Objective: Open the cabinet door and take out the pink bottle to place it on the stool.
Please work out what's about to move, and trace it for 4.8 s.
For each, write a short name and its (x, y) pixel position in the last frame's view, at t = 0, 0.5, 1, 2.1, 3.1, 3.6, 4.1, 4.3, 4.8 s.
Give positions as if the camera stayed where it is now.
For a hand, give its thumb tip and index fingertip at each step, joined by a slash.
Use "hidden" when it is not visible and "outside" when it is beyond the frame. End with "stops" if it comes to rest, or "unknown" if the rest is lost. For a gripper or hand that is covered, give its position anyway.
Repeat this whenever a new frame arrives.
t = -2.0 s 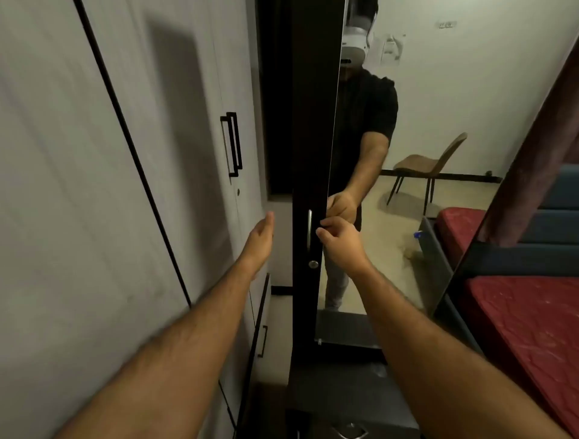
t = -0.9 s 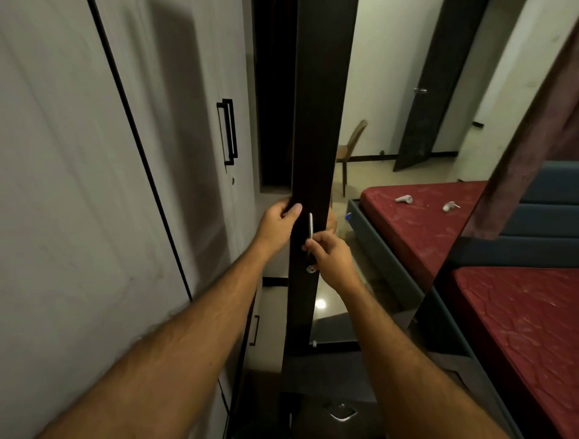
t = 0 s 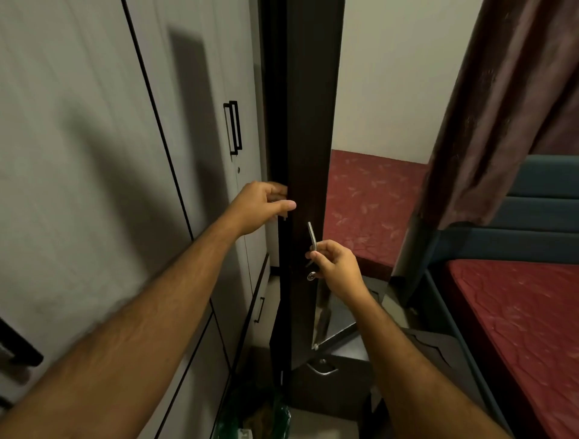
mirrored black cabinet door: (362, 172) (373, 191) (407, 189) (494, 181) (522, 169) stops
left hand: (293, 203)/(290, 190) (327, 228)/(328, 221) (405, 258)/(407, 221) (533, 282)/(498, 196) (390, 292)/(383, 248) (331, 286)/(317, 247) (312, 192)/(304, 152) (323, 149)/(317, 104) (332, 55)/(325, 23)
right hand: (312, 253)/(310, 250) (345, 277)/(342, 274) (402, 298)/(398, 299) (498, 306)/(485, 312) (442, 411)/(443, 429) (362, 317)/(373, 303) (345, 180)/(374, 154) (355, 125)/(384, 93) (382, 37)/(399, 17)

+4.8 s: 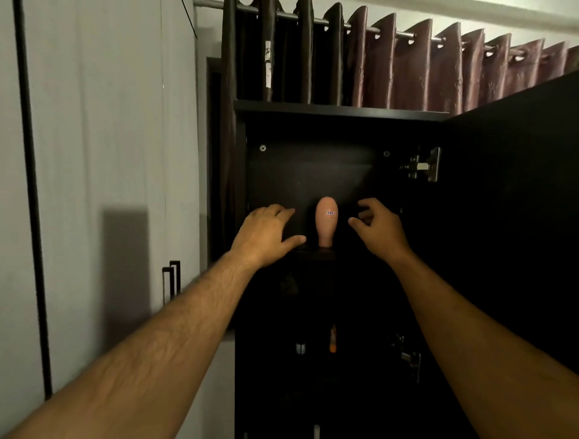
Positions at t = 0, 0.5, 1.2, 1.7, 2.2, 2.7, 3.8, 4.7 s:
pink bottle: (327, 221) (326, 218) (338, 215) (347, 309) outside outside outside outside
left hand: (304, 235)/(292, 204) (318, 213)/(313, 205) (333, 205)/(329, 202) (336, 301)/(335, 294) outside outside outside outside
right hand: (350, 219)/(360, 202) (327, 223)/(329, 214) (338, 217)/(338, 209) (354, 308)/(347, 301) outside outside outside outside

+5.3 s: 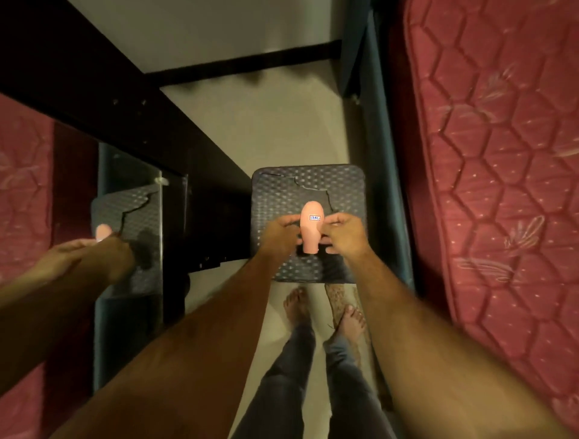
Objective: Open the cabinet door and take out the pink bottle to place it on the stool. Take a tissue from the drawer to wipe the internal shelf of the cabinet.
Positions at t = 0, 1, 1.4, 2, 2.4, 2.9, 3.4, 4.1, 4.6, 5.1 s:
black drawer with metal handle: (128, 276) (128, 276) (128, 276) (128, 276) (128, 276) (128, 276) (128, 276) (123, 273) (115, 304) (98, 338)
left hand: (293, 235)/(299, 225) (319, 281)/(301, 242) outside/(283, 397) outside outside outside outside (48, 339)/(43, 288) (32, 377)/(44, 322) (28, 398)/(61, 348)
right hand: (321, 226)/(322, 224) (346, 269)/(364, 247) (352, 422)/(369, 350) outside outside outside/(29, 430) (31, 398)/(64, 356) (115, 303)/(125, 274) (105, 356)/(120, 324) (105, 360)/(119, 358)

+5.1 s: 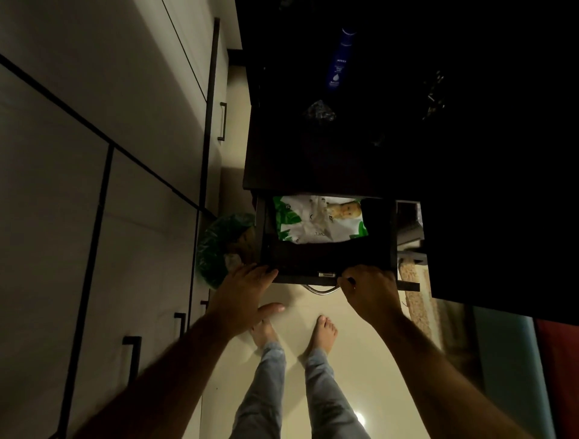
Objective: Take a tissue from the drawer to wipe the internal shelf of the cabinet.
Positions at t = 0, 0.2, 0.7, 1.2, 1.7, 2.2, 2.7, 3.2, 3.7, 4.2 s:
black drawer with metal handle: (327, 258) (327, 267) (327, 272) (327, 272) (327, 272) (327, 272) (326, 276) (329, 241) (327, 208) (326, 207)
white tissue: hidden hidden hidden hidden (339, 238) (381, 281) (360, 331) (367, 287) (365, 235) (365, 235)
left hand: (284, 305)/(274, 270) (282, 291)/(274, 271) (310, 268)/(300, 232) (317, 274)/(307, 237) (315, 273)/(304, 238) (296, 297)/(276, 262) (272, 303)/(262, 268) (281, 261)/(264, 232) (306, 246)/(293, 210) (309, 234)/(296, 193)
right hand: (340, 277)/(344, 279) (337, 272)/(343, 279) (317, 236)/(314, 228) (314, 228)/(311, 229) (345, 234)/(348, 231) (401, 265)/(387, 264) (366, 307)/(359, 316) (374, 263)/(372, 265) (370, 212)/(366, 217) (375, 209)/(371, 204)

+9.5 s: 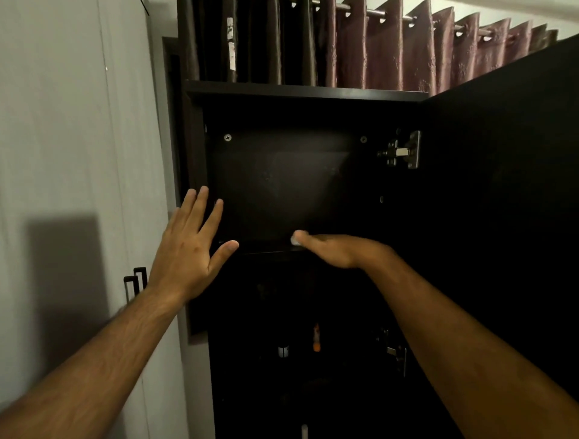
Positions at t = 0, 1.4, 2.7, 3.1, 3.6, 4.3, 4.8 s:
white tissue: (298, 240) (284, 243) (220, 239) (263, 241) (297, 254) (273, 257) (360, 240)
left hand: (236, 236)/(217, 197) (228, 245)/(208, 199) (194, 247)/(183, 198) (194, 250)/(184, 202) (201, 246)/(190, 199) (208, 249)/(194, 205) (216, 245)/(203, 201)
right hand: (294, 229)/(297, 238) (281, 231)/(279, 244) (212, 245)/(212, 251) (261, 238)/(257, 251) (294, 250)/(288, 247) (269, 258)/(262, 251) (361, 243)/(368, 253)

